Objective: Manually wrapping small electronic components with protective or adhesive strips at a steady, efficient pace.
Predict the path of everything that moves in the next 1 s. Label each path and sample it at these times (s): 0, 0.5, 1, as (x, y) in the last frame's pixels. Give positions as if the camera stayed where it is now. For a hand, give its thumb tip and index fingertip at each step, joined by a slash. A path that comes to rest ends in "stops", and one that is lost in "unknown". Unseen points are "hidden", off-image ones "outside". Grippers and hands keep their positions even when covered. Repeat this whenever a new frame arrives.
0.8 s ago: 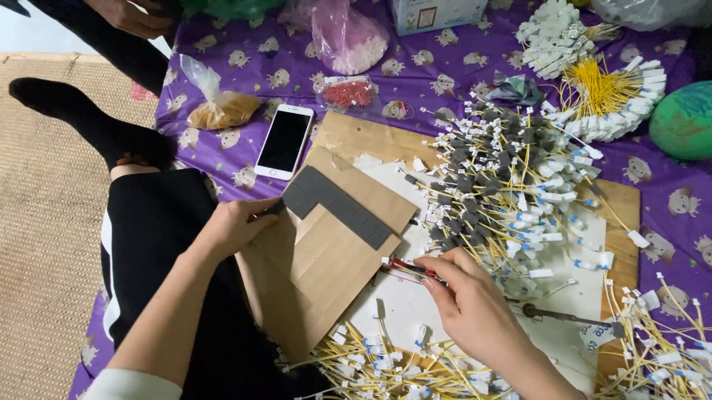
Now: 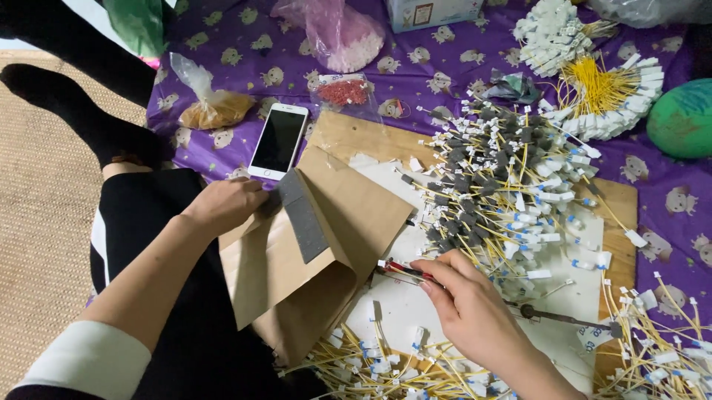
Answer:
left hand: (254, 201)/(258, 200) (265, 214)/(272, 215) (350, 319)/(361, 289)

